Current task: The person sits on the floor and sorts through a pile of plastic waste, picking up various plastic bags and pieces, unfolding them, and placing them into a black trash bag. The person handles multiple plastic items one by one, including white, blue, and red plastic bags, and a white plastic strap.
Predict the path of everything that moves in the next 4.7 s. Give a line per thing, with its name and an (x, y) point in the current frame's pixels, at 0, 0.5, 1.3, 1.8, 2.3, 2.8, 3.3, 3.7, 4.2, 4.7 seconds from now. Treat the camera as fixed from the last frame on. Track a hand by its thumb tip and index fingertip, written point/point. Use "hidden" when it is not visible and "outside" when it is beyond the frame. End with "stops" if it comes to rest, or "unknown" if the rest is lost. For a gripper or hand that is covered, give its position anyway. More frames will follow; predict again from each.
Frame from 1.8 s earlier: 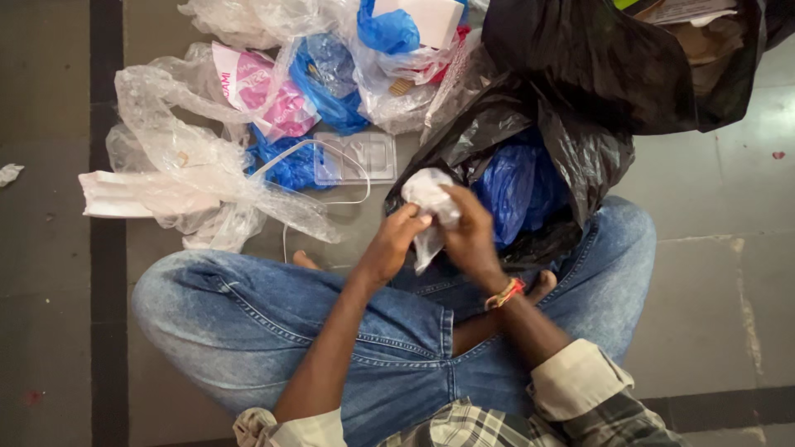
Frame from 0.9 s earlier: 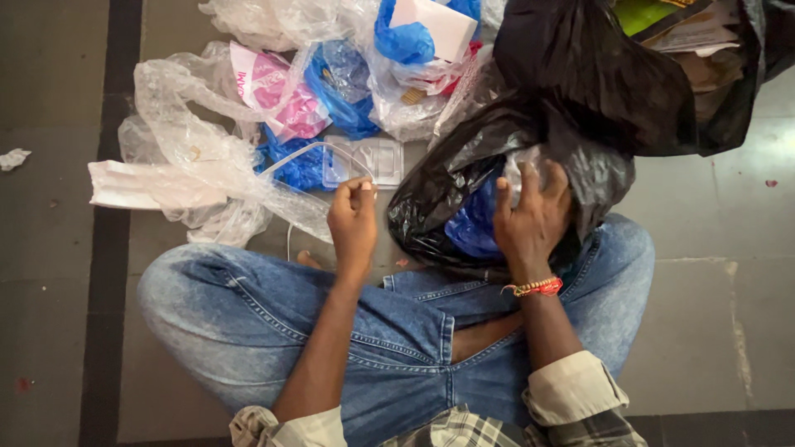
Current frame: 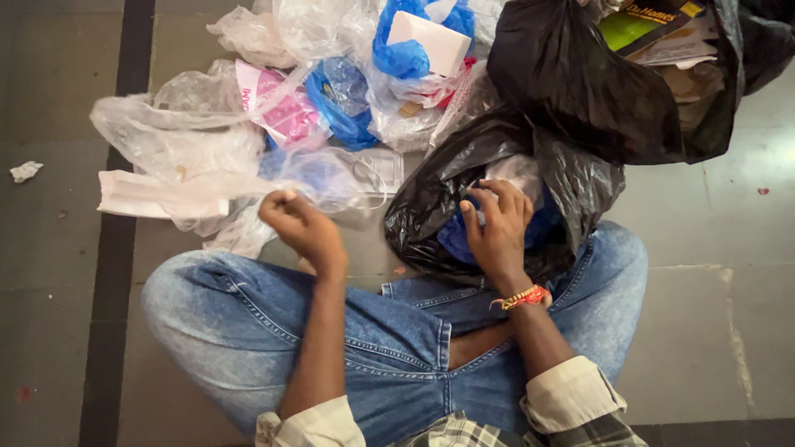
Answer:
smaller black trash bag: (504, 196) (504, 196) (504, 196) (504, 196) (504, 196) (504, 196) (504, 196) (497, 195) (512, 183) (522, 186)
large translucent plastic sheet: (211, 155) (459, 118) (414, 172) (387, 229) (396, 176) (372, 217) (503, 132) (388, 128) (215, 140) (287, 166)
left hand: (292, 196)/(288, 194) (446, 238)/(444, 230) (391, 214)/(390, 196) (378, 228)/(385, 212) (324, 181)/(324, 171) (333, 191)/(348, 186) (389, 207)/(394, 179) (341, 179)/(345, 168) (221, 185)/(223, 175) (217, 210)/(236, 206)
right hand: (464, 206)/(470, 192) (464, 209)/(472, 179) (405, 264)/(405, 238) (433, 238)/(468, 190) (498, 199)/(496, 193) (423, 226)/(465, 145) (517, 140)/(523, 122) (417, 256)/(425, 222) (485, 250)/(491, 240) (436, 208)/(439, 183)

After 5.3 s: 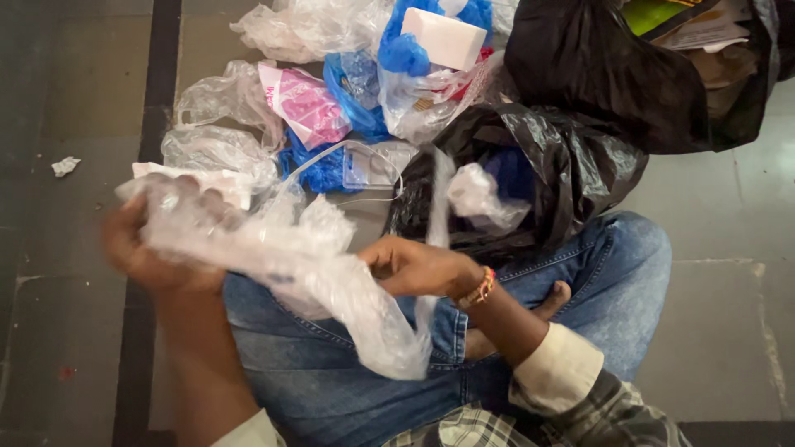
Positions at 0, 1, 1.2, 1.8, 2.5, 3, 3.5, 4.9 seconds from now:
large translucent plastic sheet: (298, 255) (385, 209) (406, 228) (368, 195) (450, 219) (448, 202) (484, 193) hidden
left hand: (134, 201)/(166, 187) (334, 194)/(326, 181) (364, 204)/(371, 185) (321, 195)/(347, 178) (427, 219)/(424, 207) (430, 211)/(409, 185) (423, 217)/(388, 202) (442, 235)/(444, 207)
right hand: (364, 304)/(339, 291) (419, 210)/(414, 199) (433, 197)/(442, 175) (368, 268)/(401, 186) (469, 207)/(467, 178) (445, 209)/(459, 168) (503, 202)/(526, 158) (484, 206)/(505, 163)

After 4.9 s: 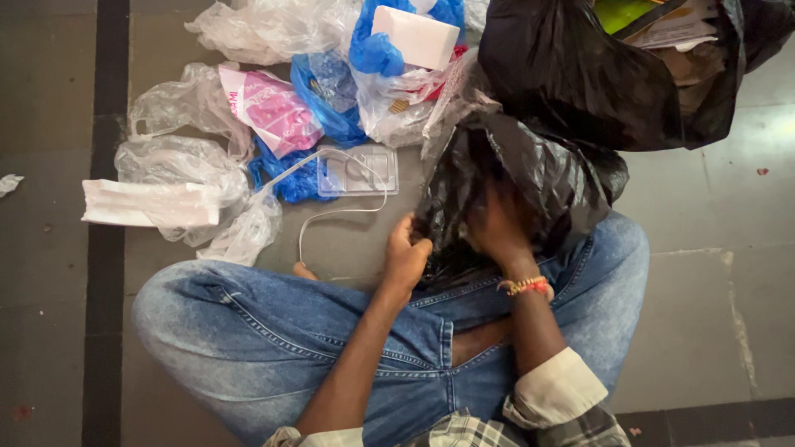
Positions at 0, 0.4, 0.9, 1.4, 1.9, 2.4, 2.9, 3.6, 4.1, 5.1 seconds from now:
smaller black trash bag: (515, 192) (513, 200) (489, 210) (485, 207) (503, 199) (511, 199) (511, 199) (511, 199) (511, 199) (501, 196)
clear plastic tray: (356, 171) (356, 171) (356, 171) (356, 171) (356, 171) (356, 171) (364, 174) (345, 150) (453, 193) (501, 203)
left hand: (428, 243)/(430, 214) (432, 220)/(416, 205) (423, 235)/(430, 226) (399, 227)/(388, 209) (391, 213)/(374, 195) (361, 162)/(360, 138) (375, 209)/(366, 157) (348, 154)/(341, 130) (411, 199)/(434, 203) (381, 184)/(381, 183)
right hand: (470, 211)/(489, 169) (525, 194)/(536, 185) (552, 146)/(557, 139) (485, 197)/(511, 163) (481, 228)/(484, 175) (416, 248)/(413, 216) (447, 216)/(450, 211) (458, 214)/(463, 199) (440, 226)/(479, 184) (512, 221)/(484, 201)

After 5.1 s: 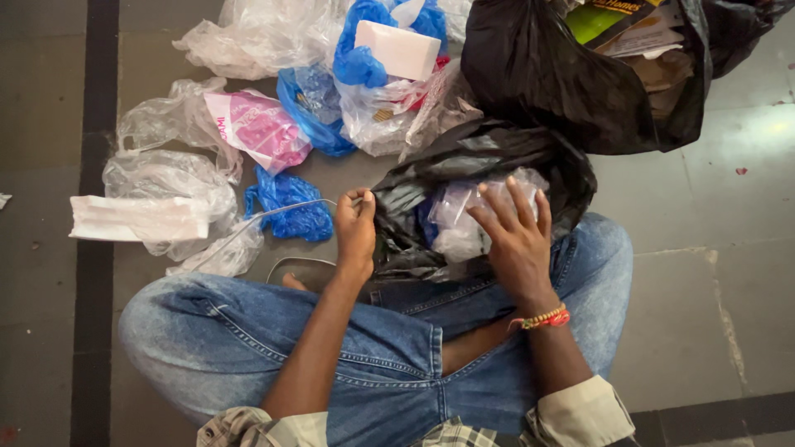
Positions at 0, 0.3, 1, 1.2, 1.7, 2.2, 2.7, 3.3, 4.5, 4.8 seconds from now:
smaller black trash bag: (484, 201) (476, 202) (484, 209) (493, 213) (491, 221) (489, 210) stops
clear plastic bag with white label: (452, 107) (452, 107) (452, 107) (452, 107) (466, 106) (454, 157) (418, 214) (414, 225) (401, 256) (415, 250)
left hand: (369, 195)/(369, 193) (375, 194)/(375, 193) (390, 209)/(386, 207) (404, 229)/(408, 217) (396, 216)/(392, 215) (366, 206)/(357, 189) (406, 236)/(385, 182) (366, 205)/(365, 198) (381, 228)/(406, 214) (387, 228)/(385, 197)
right hand: (497, 225)/(469, 207) (456, 238)/(457, 203) (454, 208)/(451, 196) (429, 173)/(429, 154) (457, 128)/(458, 122) (499, 130)/(501, 129) (432, 227)/(453, 196) (454, 205)/(439, 211) (400, 272)/(409, 213) (419, 252)/(420, 223)

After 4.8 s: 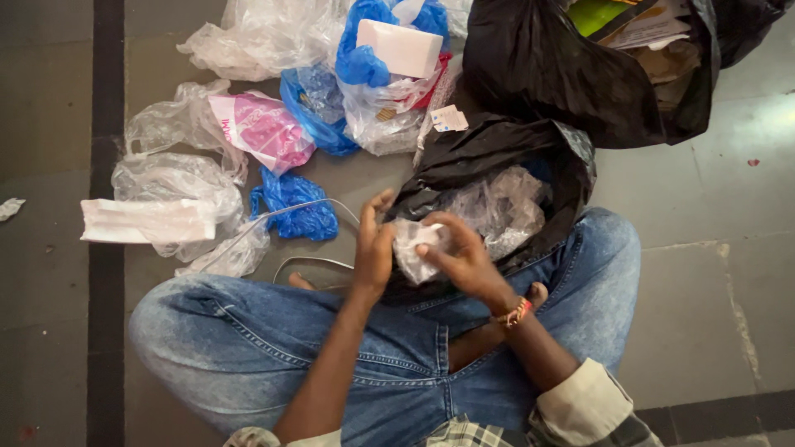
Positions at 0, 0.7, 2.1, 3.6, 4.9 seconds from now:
smaller black trash bag: (497, 201) (494, 199) (491, 219) (488, 206) (488, 206)
clear plastic bag with white label: (419, 248) (472, 203) (487, 215) stops
white mesh net bag: (436, 107) (436, 107) (441, 138) (397, 280) (399, 260)
small white paper tag: (448, 118) (448, 118) hidden (411, 223) hidden
left hand: (390, 226)/(389, 195) (412, 225)/(405, 212) (381, 211)/(383, 210) (409, 257)/(419, 247) (378, 226)/(376, 208)
right hand: (423, 250)/(423, 222) (475, 201)/(490, 175) (443, 152)/(443, 144) (427, 236)/(429, 214) (415, 278)/(433, 228)

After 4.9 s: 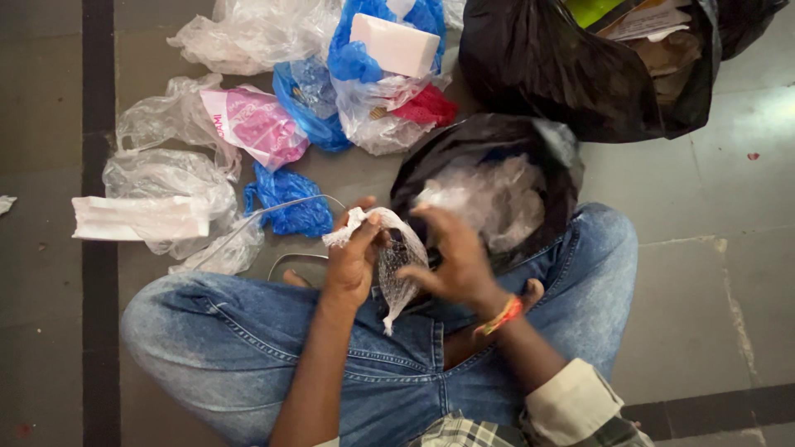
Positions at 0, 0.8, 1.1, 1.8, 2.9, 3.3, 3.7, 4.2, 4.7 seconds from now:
white mesh net bag: (395, 255) (406, 227) (415, 242) hidden hidden hidden hidden hidden hidden
white plastic strap: (323, 195) (323, 195) (323, 195) (323, 195) (323, 195) (323, 195) (324, 199) (344, 200) (327, 120)
small crumpled blue plastic bag: (292, 202) (292, 202) (292, 202) (292, 202) (292, 202) (292, 202) (292, 202) (309, 226) (325, 185)
left hand: (374, 220)/(371, 203) (363, 217)/(370, 202) (413, 231)/(419, 213) (404, 232)/(396, 214) (371, 215)/(364, 205) (293, 177)/(275, 166) (267, 221)/(229, 184) (287, 217)/(289, 211) (295, 194)/(297, 194)
right hand: (411, 273)/(428, 222) (456, 227)/(439, 211) (418, 256)/(414, 211) (505, 203)/(512, 185) (424, 219)/(428, 191) (394, 265)/(390, 222) (425, 229)/(431, 202) (413, 232)/(418, 204) (409, 236)/(411, 210)

